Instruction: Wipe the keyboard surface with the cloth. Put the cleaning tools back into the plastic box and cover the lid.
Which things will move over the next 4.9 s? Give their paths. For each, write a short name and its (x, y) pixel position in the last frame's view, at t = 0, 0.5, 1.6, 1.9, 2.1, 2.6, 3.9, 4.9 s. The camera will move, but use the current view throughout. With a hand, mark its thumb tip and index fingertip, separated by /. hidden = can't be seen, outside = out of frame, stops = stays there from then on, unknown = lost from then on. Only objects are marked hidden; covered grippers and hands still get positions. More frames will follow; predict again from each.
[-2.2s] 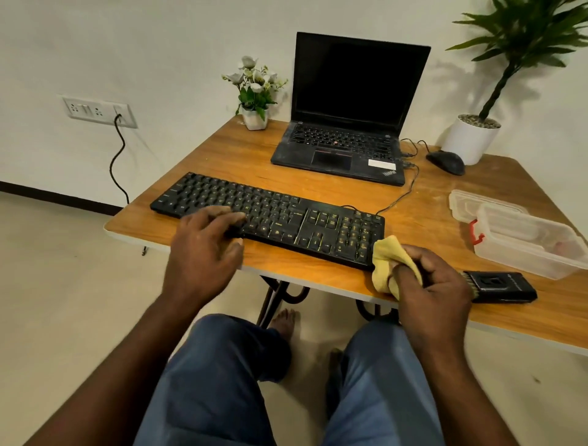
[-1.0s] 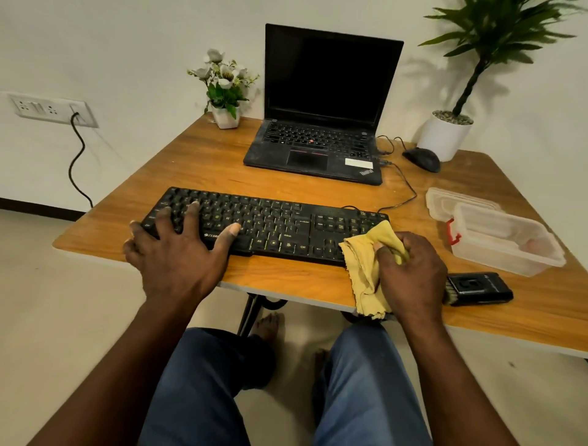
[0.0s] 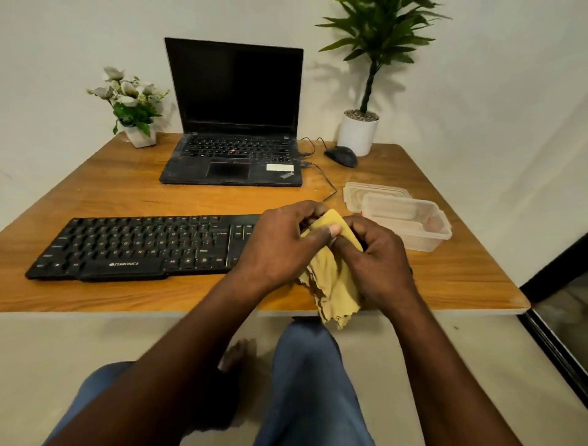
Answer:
black external keyboard: (176, 245) (176, 245) (176, 245) (182, 241) (183, 241) (219, 206) (215, 197) (215, 197)
yellow cleaning cloth: (331, 267) (389, 242) (399, 272) (399, 272) (399, 272) (399, 272) (399, 272) (379, 269)
left hand: (335, 224)/(331, 211) (382, 196)/(366, 199) (294, 249)/(288, 229) (218, 269)/(204, 239) (190, 266)/(165, 228) (227, 221)/(207, 197) (311, 260)/(312, 246) (351, 247)/(353, 246)
right hand: (332, 230)/(326, 225) (423, 235)/(429, 234) (320, 262)/(323, 244) (264, 269)/(273, 245) (267, 265)/(278, 245) (291, 230)/(297, 210) (304, 247)/(302, 223) (416, 251)/(426, 240)

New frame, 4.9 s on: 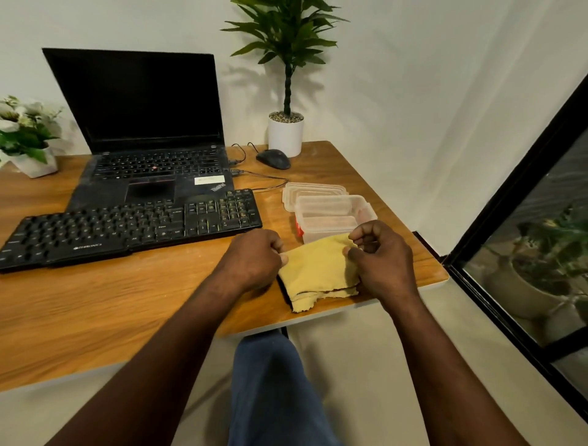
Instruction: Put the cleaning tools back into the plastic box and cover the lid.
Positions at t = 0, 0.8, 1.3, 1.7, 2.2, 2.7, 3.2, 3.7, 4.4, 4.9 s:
yellow cleaning cloth: (319, 269) (351, 197) (335, 217) (328, 220) (329, 227) (330, 224) (334, 216) stops
black cleaning brush: hidden (317, 276) (317, 276) (317, 276) (317, 276) (317, 276) (320, 271) (327, 214) (326, 223) (326, 223)
clear plastic lid: (314, 194) (314, 194) (314, 194) (314, 194) (314, 194) (314, 194) (314, 194) (314, 194) (324, 194) (322, 174)
left hand: (286, 255)/(287, 255) (318, 184)/(320, 173) (309, 204)/(312, 188) (318, 211)/(306, 197) (298, 224)/(300, 220) (313, 214)/(309, 192) (322, 291)/(306, 252) (329, 221)/(316, 203) (313, 173)/(295, 183) (297, 161)/(275, 152)
right hand: (346, 248)/(352, 236) (367, 184)/(379, 173) (350, 211)/(356, 186) (352, 211)/(350, 184) (353, 225)/(350, 215) (348, 212)/(348, 204) (331, 267)/(334, 246) (335, 216)/(340, 209) (355, 182)/(356, 200) (387, 164)/(370, 168)

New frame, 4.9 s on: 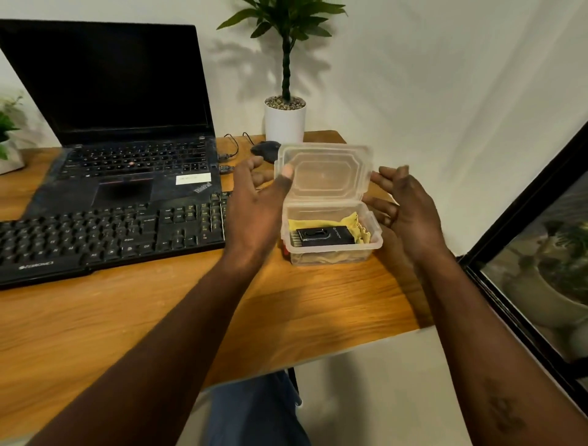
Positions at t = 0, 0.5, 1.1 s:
clear plastic lid: (323, 172) (330, 228) (335, 234)
left hand: (286, 163)/(261, 150) (320, 249)/(299, 215) (317, 247)/(305, 215)
right hand: (405, 167)/(382, 168) (394, 227)/(386, 222) (384, 236)/(388, 222)

